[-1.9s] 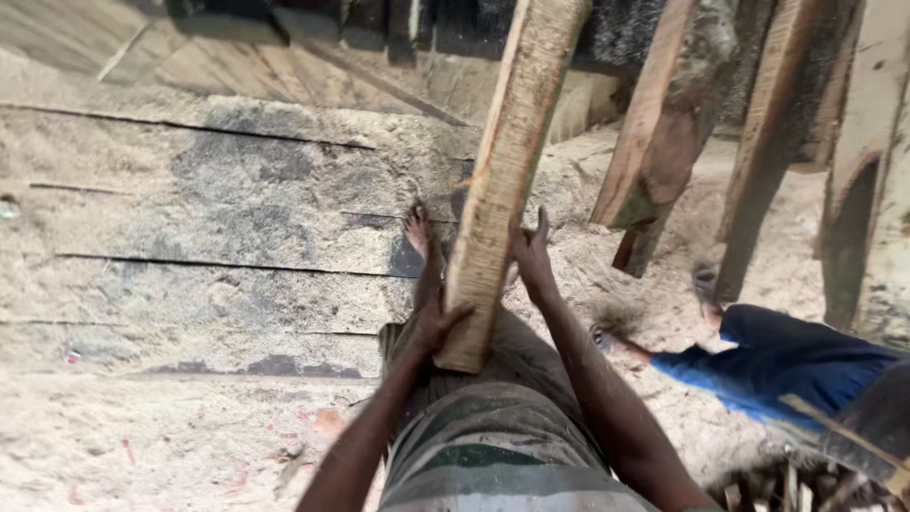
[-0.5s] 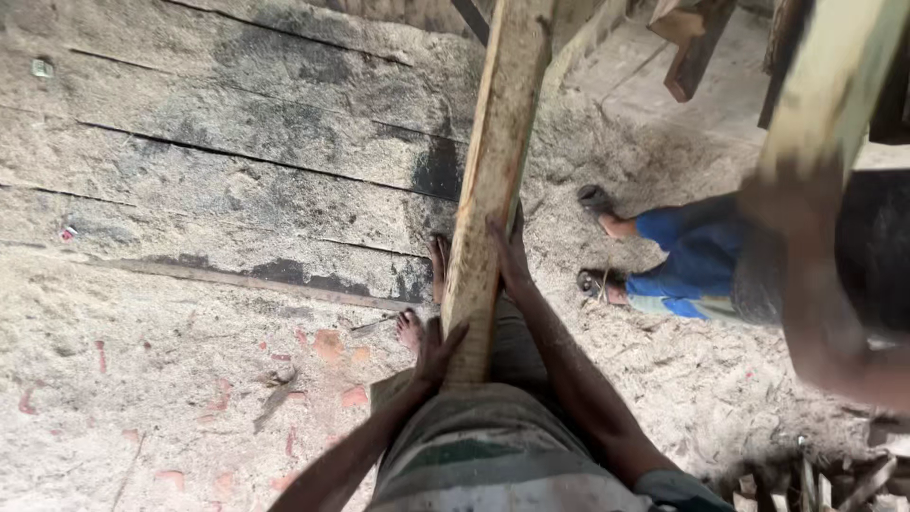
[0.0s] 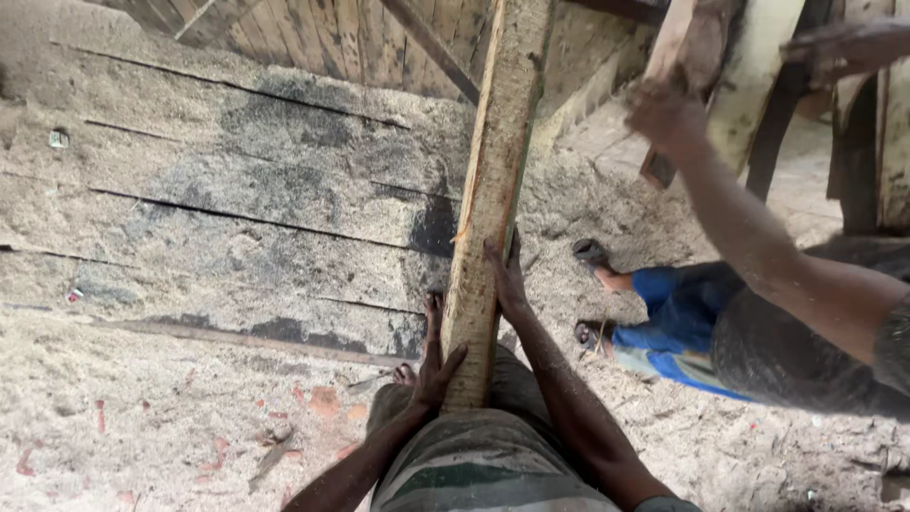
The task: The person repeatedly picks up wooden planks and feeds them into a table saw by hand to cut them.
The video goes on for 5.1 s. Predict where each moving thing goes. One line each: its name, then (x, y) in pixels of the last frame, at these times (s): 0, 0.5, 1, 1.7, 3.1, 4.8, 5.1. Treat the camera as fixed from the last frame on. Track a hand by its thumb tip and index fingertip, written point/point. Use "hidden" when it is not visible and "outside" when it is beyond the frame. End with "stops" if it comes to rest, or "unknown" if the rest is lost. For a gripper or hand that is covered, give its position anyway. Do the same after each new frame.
long bark-edged wooden plank: (493, 196) (498, 153) (504, 108) (515, 2) outside outside hidden
left hand: (464, 346)/(437, 311) (468, 304)/(443, 281) (471, 272)/(456, 248) (493, 136)/(467, 149) outside outside (456, 10)/(448, 17)
right hand: (491, 244)/(516, 224) (496, 203)/(519, 189) (503, 150)/(523, 137) (520, 40)/(542, 38) outside outside unknown

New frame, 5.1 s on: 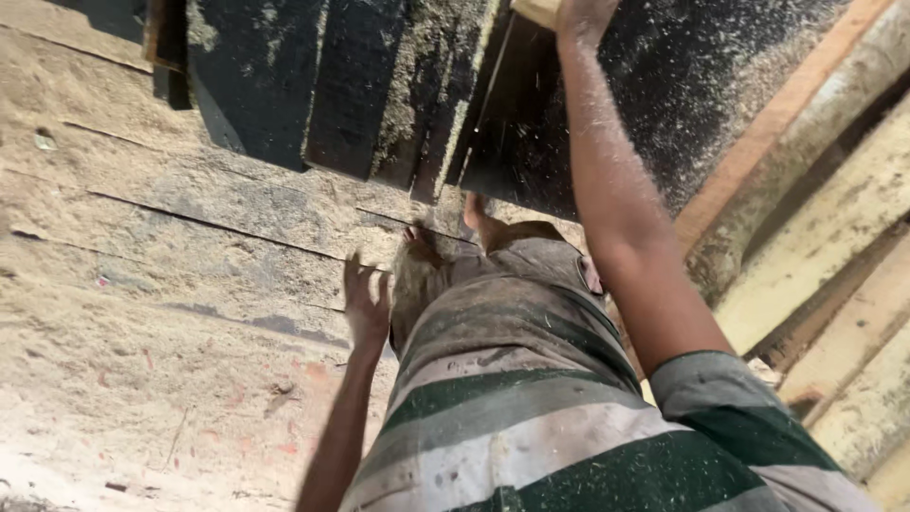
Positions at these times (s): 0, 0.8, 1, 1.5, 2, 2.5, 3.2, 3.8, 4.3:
long bark-edged wooden plank: hidden hidden hidden hidden hidden (538, 234) (431, 429) (380, 467) (396, 400)
left hand: (384, 275)/(379, 268) (392, 359)/(391, 359) (369, 350)/(369, 348) (348, 334)/(336, 334) (408, 311)/(404, 315) (440, 307)/(441, 284) (410, 485)/(402, 445) outside/(353, 509) (368, 488)/(363, 457)

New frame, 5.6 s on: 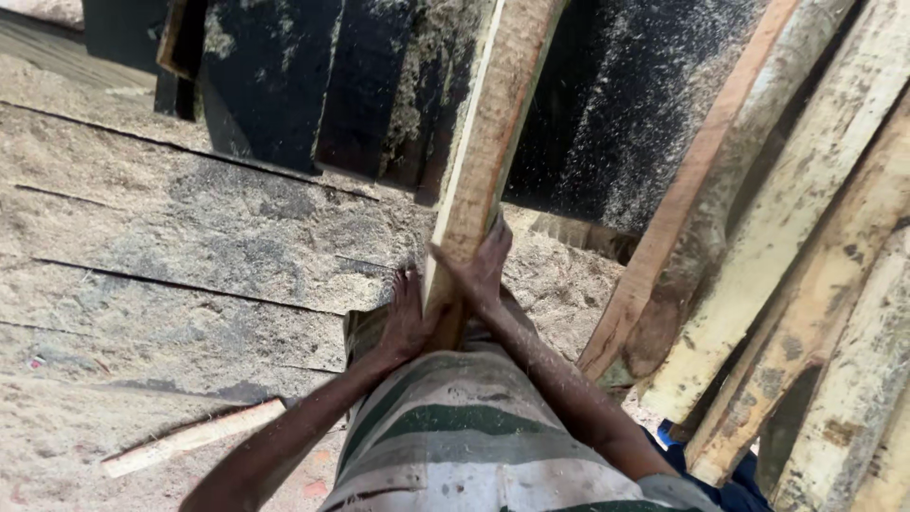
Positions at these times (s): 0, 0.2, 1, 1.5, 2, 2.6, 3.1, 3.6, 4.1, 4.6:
long bark-edged wooden plank: (486, 149) (498, 93) (523, 43) (524, 7) hidden hidden (573, 145) (517, 314) outside outside
left hand: (453, 304)/(415, 263) (487, 272)/(441, 203) (536, 92)/(486, 5) (392, 97)/(360, 59) (399, 76)/(365, 38) (400, 119)/(363, 82) (444, 325)/(424, 297) (506, 412)/(491, 372) outside outside
right hand: (431, 248)/(499, 209) (445, 195)/(512, 164) (516, 31)/(532, 19) (561, 11)/outside outside (523, 274)/(545, 251) (500, 413)/(503, 393) outside outside/(449, 491) outside/(423, 485)

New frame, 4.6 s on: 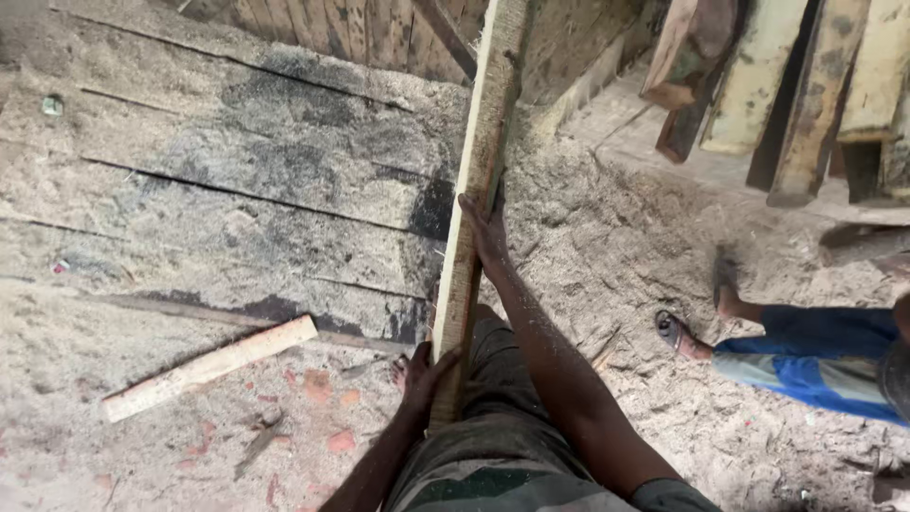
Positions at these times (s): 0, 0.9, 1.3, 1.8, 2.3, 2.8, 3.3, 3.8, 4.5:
long bark-edged wooden plank: (476, 192) outside outside outside outside outside outside hidden hidden
left hand: (456, 355)/(442, 346) (489, 130)/(470, 141) (505, 37)/(487, 61) outside outside outside outside outside outside
right hand: (459, 201)/(502, 179) outside outside outside outside outside outside unknown

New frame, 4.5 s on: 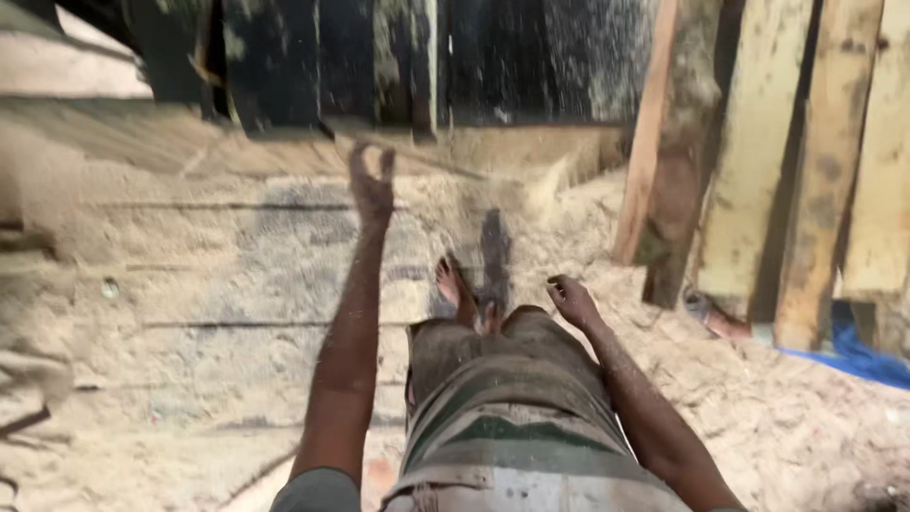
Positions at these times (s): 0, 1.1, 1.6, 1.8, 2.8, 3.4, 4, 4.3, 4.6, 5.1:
long bark-edged wooden plank: hidden (469, 400) (457, 436) (455, 404) (447, 175) (445, 52) outside outside outside hidden
left hand: (393, 149)/(369, 138) (482, 494)/(474, 473) outside outside/(463, 506) (457, 343)/(457, 337) (454, 198)/(456, 203) (465, 79)/(427, 31) (463, 42)/outside outside (473, 112)/(461, 103)
right hand: (547, 285)/(548, 278) (489, 385)/(493, 350) (446, 412)/(478, 371) (437, 387)/(471, 338) (432, 167)/(466, 138) (426, 133)/(458, 119) (429, 17)/(464, 19) outside (470, 11)/(462, 24) outside

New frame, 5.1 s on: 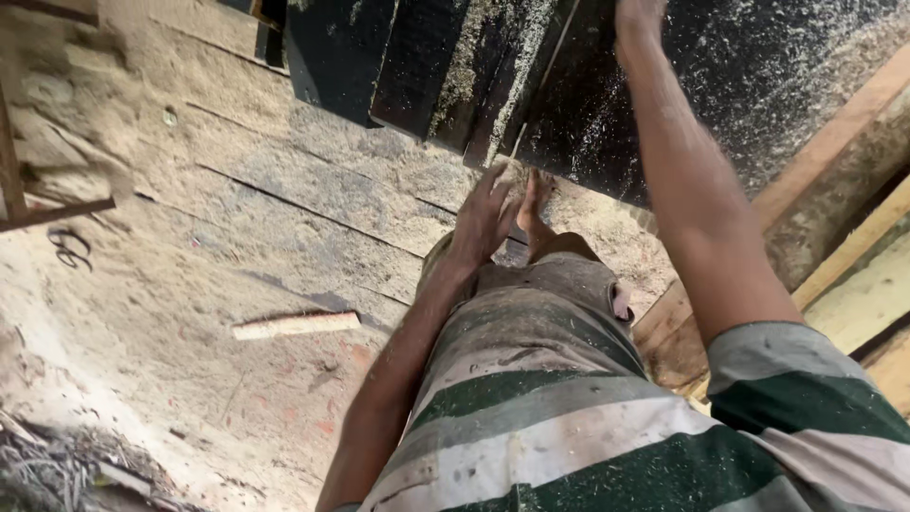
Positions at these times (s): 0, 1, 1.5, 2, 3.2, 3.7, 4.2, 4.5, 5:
long bark-edged wooden plank: hidden hidden (602, 220) (537, 261) outside outside hidden hidden hidden
thin bark-covered wooden slab: hidden hidden hidden hidden hidden outside (655, 154) (616, 177) (487, 196)
left hand: (519, 199)/(513, 181) (417, 324)/(403, 321) (450, 324)/(451, 319) (470, 363)/(472, 339) (380, 93)/(385, 81) (408, 1)/(419, 1) (455, 247)/(460, 246) (501, 285)/(503, 268) (459, 310)/(453, 291)
right hand: outside (565, 304)/(580, 289) (566, 301)/(620, 299) (478, 294)/(537, 276) (432, 84)/(448, 74) (611, 216)/(617, 208) (609, 150)/(695, 149) (595, 176)/(649, 157) (475, 214)/(498, 211)

